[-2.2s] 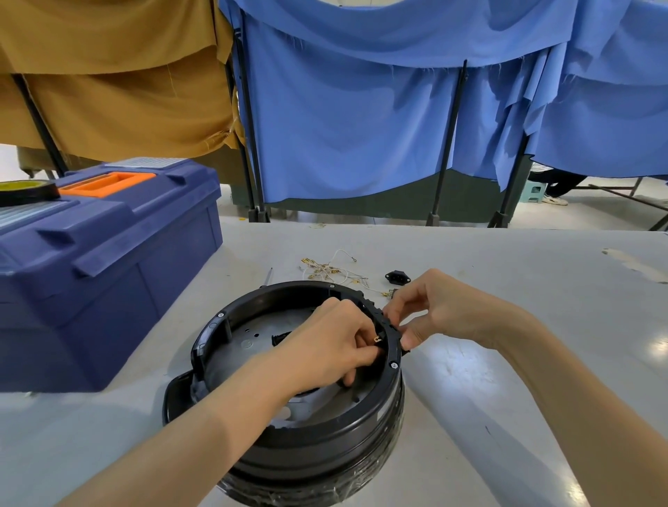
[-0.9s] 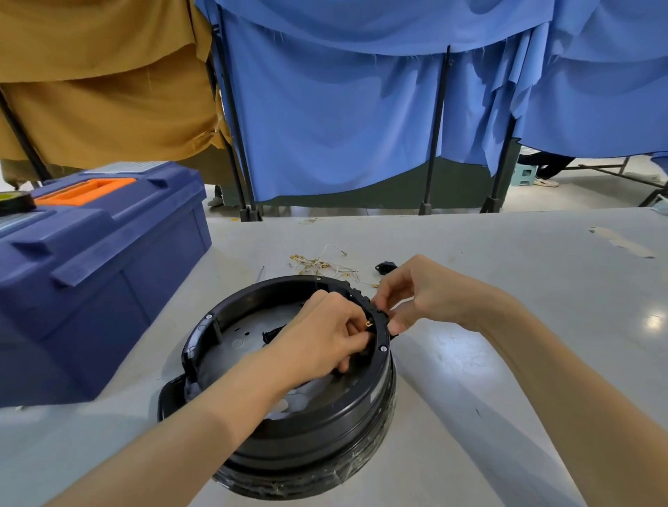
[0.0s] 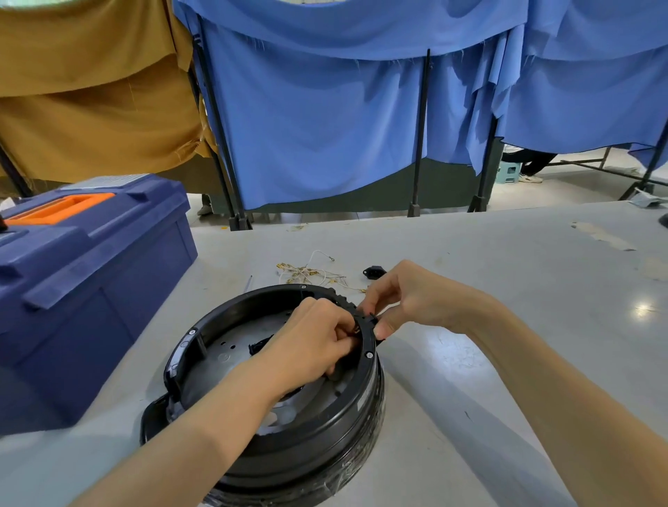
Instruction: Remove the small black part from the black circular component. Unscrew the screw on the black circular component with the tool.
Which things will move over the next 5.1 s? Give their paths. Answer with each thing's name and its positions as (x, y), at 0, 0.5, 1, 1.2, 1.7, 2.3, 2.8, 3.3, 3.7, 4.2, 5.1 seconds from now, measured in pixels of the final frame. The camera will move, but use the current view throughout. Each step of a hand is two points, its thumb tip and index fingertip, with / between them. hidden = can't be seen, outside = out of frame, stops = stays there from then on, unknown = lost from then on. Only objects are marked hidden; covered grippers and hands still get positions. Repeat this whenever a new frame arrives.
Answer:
black circular housing with metal plate: (271, 389) (272, 377) (275, 376) (276, 377) (276, 379) (283, 384) (297, 349) (333, 279) (342, 289) (338, 369) (324, 383)
small black switch part: (371, 320) (431, 270) (407, 275) (397, 283) stops
left hand: (348, 335)/(353, 347) (361, 342)/(357, 338) (366, 340)/(357, 334) (365, 340)/(356, 336) (357, 342)/(352, 337) (415, 404)/(354, 385) (399, 252)/(348, 267) (282, 153)/(313, 187) (225, 208)/(244, 241) (272, 260)/(264, 279) (308, 304)/(295, 267)
right hand: (378, 337)/(372, 323) (434, 267)/(431, 271) (414, 267)/(411, 269) (402, 275)/(402, 278) (380, 257)/(388, 283) (350, 305)/(356, 316) (385, 303)/(369, 312) (373, 315)/(378, 284) (414, 300)/(399, 284) (401, 296)/(385, 293) (447, 310)/(448, 309)

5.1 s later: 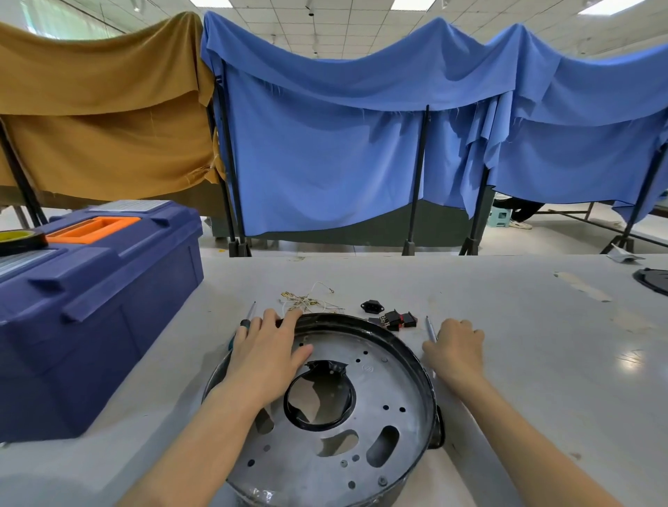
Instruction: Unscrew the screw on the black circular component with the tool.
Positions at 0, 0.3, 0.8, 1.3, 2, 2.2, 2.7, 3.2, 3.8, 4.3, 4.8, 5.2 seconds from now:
black circular housing with metal plate: (322, 410) (320, 409) (323, 411) (331, 428) (316, 441) (311, 446) (292, 459) (304, 456) stops
slim grey screwdriver: (430, 329) (429, 325) (395, 280) (340, 323) (374, 322) (373, 321) (340, 332) (341, 329) (326, 337) (322, 337) (314, 338) (315, 339)
left hand: (311, 333)/(301, 297) (311, 333)/(300, 296) (313, 336)/(300, 299) (316, 380)/(303, 321) (356, 390)/(368, 323) (350, 403)/(357, 331) (324, 406)/(302, 352) (312, 363)/(280, 361) (303, 350)/(289, 358) (305, 348)/(295, 356) (324, 332)/(332, 335) (326, 339)/(327, 338)
right hand: (438, 346)/(439, 346) (447, 331)/(448, 335) (405, 257)/(403, 260) (345, 303)/(346, 304) (375, 297)/(371, 302) (374, 295)/(369, 300) (344, 310)/(341, 312) (349, 308)/(345, 310) (335, 319)/(332, 321) (333, 320)/(322, 319) (312, 315)/(302, 313) (298, 323)/(313, 320)

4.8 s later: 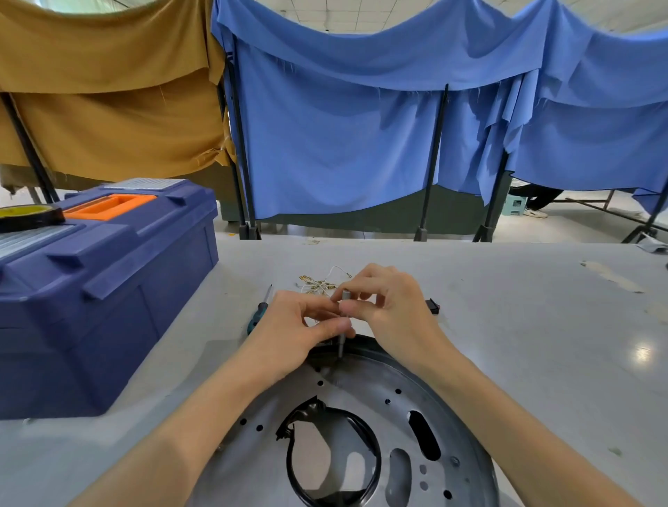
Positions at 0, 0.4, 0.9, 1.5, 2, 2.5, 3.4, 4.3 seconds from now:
left hand: (350, 317)/(359, 320) (352, 324)/(353, 324) (355, 332)/(345, 325) (353, 333)/(350, 334) (351, 326)/(354, 330) (355, 332)/(350, 329) (356, 337)/(346, 327) (351, 327)/(351, 328)
right hand: (339, 299)/(328, 297) (325, 307)/(340, 304) (334, 308)/(337, 307) (327, 310)/(337, 307) (327, 310)/(333, 295) (326, 309)/(333, 296) (327, 308)/(323, 293) (336, 302)/(328, 293)

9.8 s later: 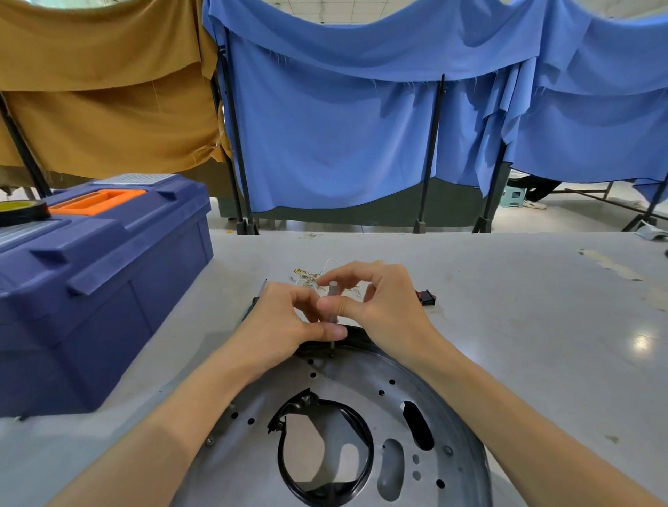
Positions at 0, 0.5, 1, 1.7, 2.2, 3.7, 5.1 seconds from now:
slim grey screwdriver: (333, 315) (333, 314) (333, 316) (335, 316) (335, 313) (363, 286) (349, 309)
left hand: (347, 331)/(336, 324) (346, 330)/(344, 319) (344, 330)/(334, 324) (348, 332)/(340, 323) (345, 331)/(345, 320) (328, 350)/(340, 337) (332, 335)/(334, 334)
right hand: (318, 299)/(317, 285) (326, 297)/(325, 285) (319, 297)/(314, 282) (320, 301)/(320, 292) (325, 295)/(321, 289) (362, 260)/(352, 261) (348, 306)/(340, 312)

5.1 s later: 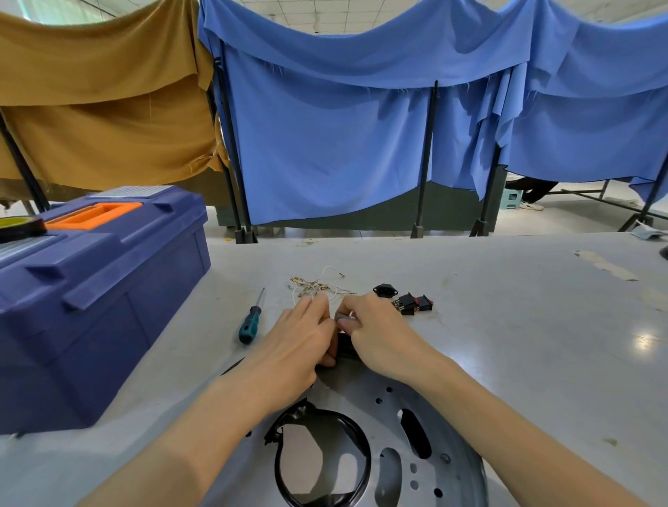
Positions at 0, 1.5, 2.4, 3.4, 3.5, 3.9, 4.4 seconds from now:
black circular housing with metal plate: (326, 444) (326, 444) (327, 441) (319, 431) (318, 432) (312, 432) (322, 428)
slim grey screwdriver: (345, 317) (354, 302) (419, 322) (408, 335) (405, 333) (392, 310) (389, 307)
long metal screw: hidden (326, 327) (408, 334) (411, 343) (411, 345) (412, 350) hidden
left hand: (328, 343)/(330, 342) (301, 313)/(319, 309) (330, 328)/(335, 335) (305, 327)/(305, 340) (304, 329)/(291, 349) (328, 321)/(336, 323) (320, 323)/(343, 306)
right hand: (344, 313)/(336, 320) (339, 301)/(338, 310) (424, 343)/(428, 331) (411, 369)/(431, 355) (409, 363)/(429, 349) (363, 342)/(376, 323) (382, 335)/(379, 322)

